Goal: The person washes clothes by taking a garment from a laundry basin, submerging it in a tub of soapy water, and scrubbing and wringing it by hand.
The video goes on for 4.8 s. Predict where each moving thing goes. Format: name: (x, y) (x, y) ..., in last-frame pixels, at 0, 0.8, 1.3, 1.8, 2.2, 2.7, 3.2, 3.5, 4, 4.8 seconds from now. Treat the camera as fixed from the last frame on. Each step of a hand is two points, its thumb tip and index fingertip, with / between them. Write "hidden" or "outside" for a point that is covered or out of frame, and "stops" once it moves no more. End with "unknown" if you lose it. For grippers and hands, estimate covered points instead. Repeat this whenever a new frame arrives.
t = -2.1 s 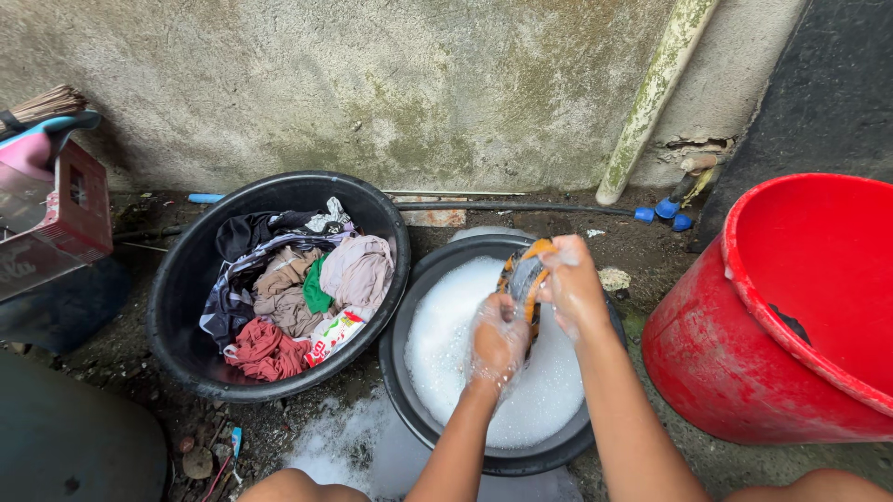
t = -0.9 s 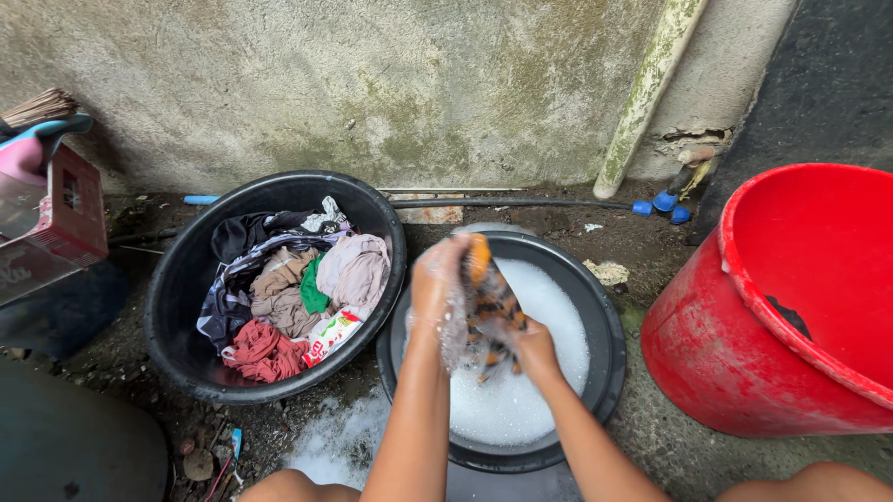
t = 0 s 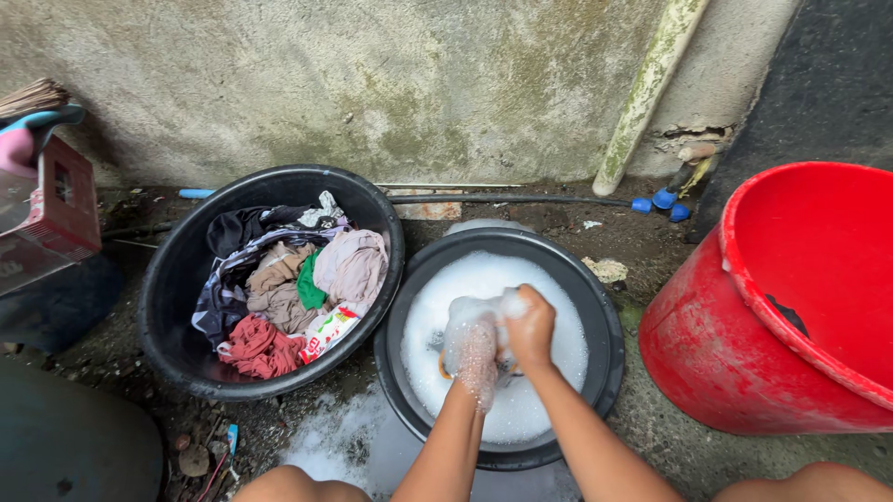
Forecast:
orange and black striped garment: (488, 335) (503, 338) (485, 320) (493, 329) (511, 346) (504, 329) (482, 343) (487, 342) (503, 356) (520, 354)
left hand: (491, 312)/(497, 317) (511, 304)/(508, 308) (452, 274)/(465, 275) (483, 297)/(497, 293) (509, 286)/(478, 284) (511, 284)/(517, 283) (462, 306)/(479, 308) (485, 301)/(499, 307) (483, 310)/(487, 310) (524, 338)/(513, 305)
right hand: (503, 300)/(512, 306) (504, 276)/(499, 282) (508, 298)/(511, 282) (501, 289)/(503, 293) (525, 282)/(517, 291) (522, 300)/(507, 298) (476, 329)/(461, 295) (480, 311)/(491, 296) (513, 314)/(514, 315) (513, 300)/(502, 282)

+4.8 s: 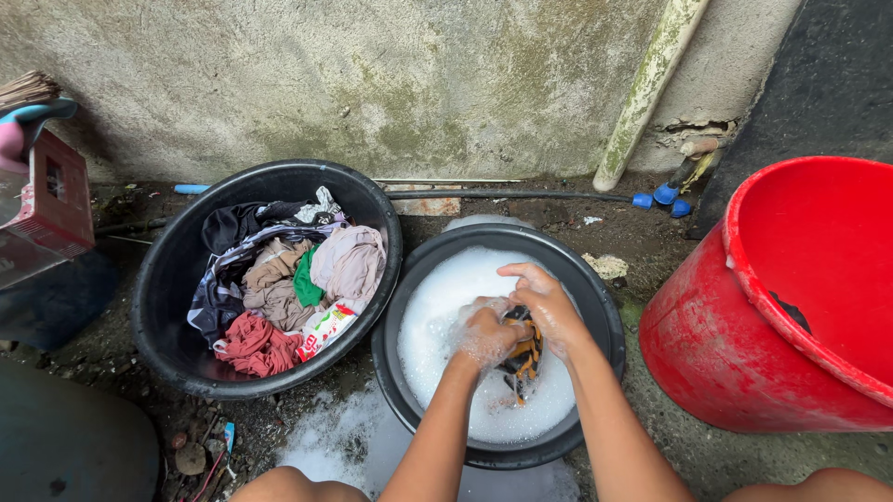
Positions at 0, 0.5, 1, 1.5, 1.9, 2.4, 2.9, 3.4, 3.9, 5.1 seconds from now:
orange and black striped garment: (520, 349) (490, 326) (482, 327) (508, 349) (513, 336) (486, 327) (479, 327) (504, 333) (504, 322) (507, 329)
left hand: (524, 333)/(514, 299) (479, 249)/(473, 265) (470, 298)/(486, 302) (507, 300)/(507, 310) (518, 318)/(500, 308) (448, 260)/(462, 272) (479, 299)/(494, 302) (514, 303)/(509, 307) (506, 288)/(497, 293) (496, 276)/(490, 292)
right hand: (513, 294)/(502, 276) (509, 333)/(515, 320) (447, 311)/(445, 308) (511, 300)/(516, 300) (504, 282)/(501, 283) (509, 310)/(507, 297) (481, 291)/(484, 292) (517, 285)/(517, 292) (524, 294)/(514, 299) (514, 289)/(506, 290)

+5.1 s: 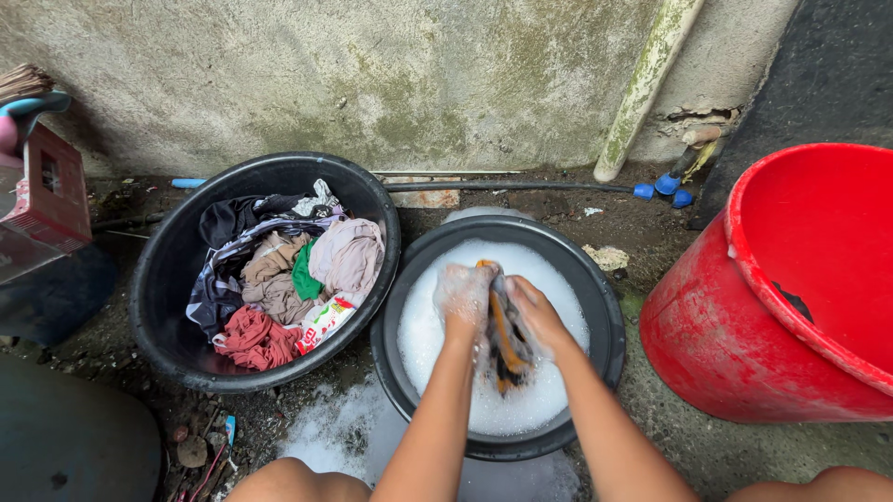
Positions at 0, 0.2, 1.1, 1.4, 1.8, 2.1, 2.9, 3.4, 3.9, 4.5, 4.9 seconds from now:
orange and black striped garment: (502, 323) (505, 312) (514, 304) (484, 328) (484, 339) (481, 313) (506, 279) (502, 306) (479, 304) (498, 313) (506, 322)
left hand: (491, 270)/(485, 286) (487, 277)/(468, 269) (502, 297)/(482, 301) (498, 280)/(488, 279) (498, 282)/(493, 282) (490, 234)/(485, 257) (486, 290)/(466, 254) (484, 263)/(484, 264) (437, 233)/(449, 236) (488, 291)/(491, 295) (491, 266)/(494, 273)
right hand: (510, 283)/(502, 284) (516, 279)/(515, 261) (555, 224)/(552, 213) (513, 240)/(499, 235) (488, 267)/(466, 270) (517, 279)/(511, 260) (549, 254)/(548, 238) (550, 274)/(548, 267) (512, 301)/(514, 286) (504, 277)/(509, 277) (518, 278)/(524, 275)

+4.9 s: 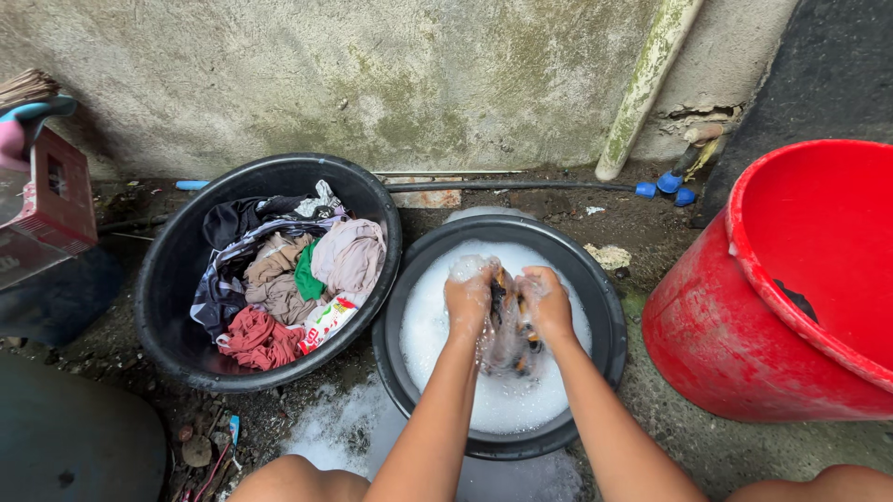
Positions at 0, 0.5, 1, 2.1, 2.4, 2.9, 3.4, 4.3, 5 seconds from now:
orange and black striped garment: (505, 321) (498, 305) (522, 296) (552, 294) (535, 296) (552, 260) (536, 272) (485, 266) (467, 273)
left hand: (490, 265)/(493, 272) (490, 255)/(486, 248) (506, 306)/(497, 296) (508, 286)/(507, 254) (563, 285)/(537, 271) (532, 319)/(519, 317) (472, 348)/(462, 318) (489, 217)/(494, 219) (426, 211)/(429, 216)
right hand: (518, 277)/(524, 274) (508, 273)/(508, 263) (550, 237)/(551, 224) (575, 223)/(567, 229) (547, 227)/(549, 237) (607, 178)/(600, 180) (591, 178)/(581, 180) (481, 308)/(482, 301) (548, 274)/(543, 268)

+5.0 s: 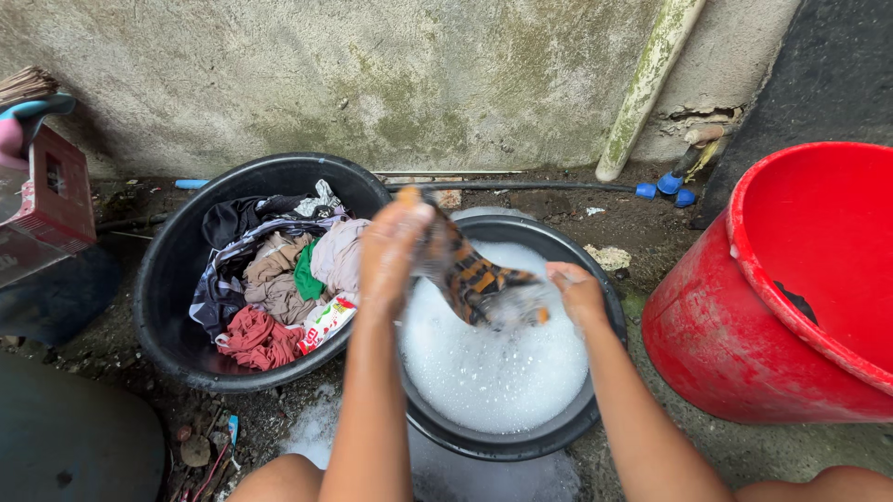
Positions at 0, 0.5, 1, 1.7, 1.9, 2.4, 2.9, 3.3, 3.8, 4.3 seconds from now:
orange and black striped garment: (469, 272) (479, 276) (488, 288) (476, 303) (481, 316) (496, 315) (480, 318) (490, 307) (506, 332) (522, 315)
left hand: (428, 210)/(430, 215) (467, 221)/(477, 208) (433, 227)/(438, 231) (454, 266)/(476, 278) (461, 279)/(486, 291) (500, 289)/(493, 298) (504, 267)/(500, 254) (452, 252)/(459, 267) (495, 294)/(502, 299) (504, 324)/(493, 301)
right hand: (550, 274)/(544, 268) (509, 291)/(488, 293) (579, 249)/(573, 245) (485, 289)/(458, 261) (457, 286)/(456, 291) (529, 307)/(526, 307) (499, 286)/(491, 269) (521, 283)/(495, 256) (511, 269)/(513, 272) (561, 242)/(557, 259)

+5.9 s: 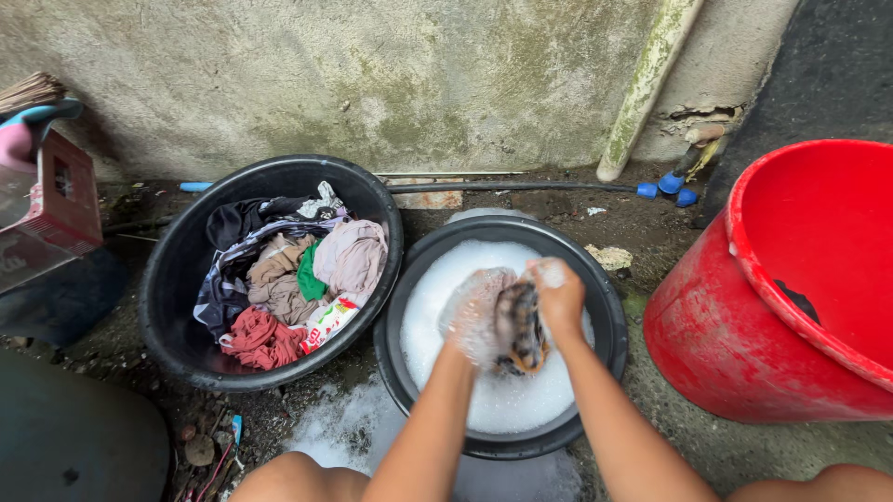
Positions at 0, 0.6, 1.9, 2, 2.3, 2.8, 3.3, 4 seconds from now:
orange and black striped garment: (511, 321) (485, 311) (483, 326) (483, 326) (505, 322) (499, 313) (479, 333) (504, 319)
left hand: (491, 300)/(499, 279) (442, 247)/(462, 255) (475, 288)/(485, 293) (481, 290)/(491, 294) (490, 280)/(503, 289) (494, 275)/(494, 282) (456, 277)/(473, 286) (493, 270)/(494, 274)
right hand: (532, 269)/(534, 266) (510, 309)/(506, 308) (461, 299)/(466, 295) (475, 292)/(481, 283) (523, 286)/(531, 273) (508, 272)/(500, 275) (472, 295)/(459, 277) (527, 299)/(524, 285)

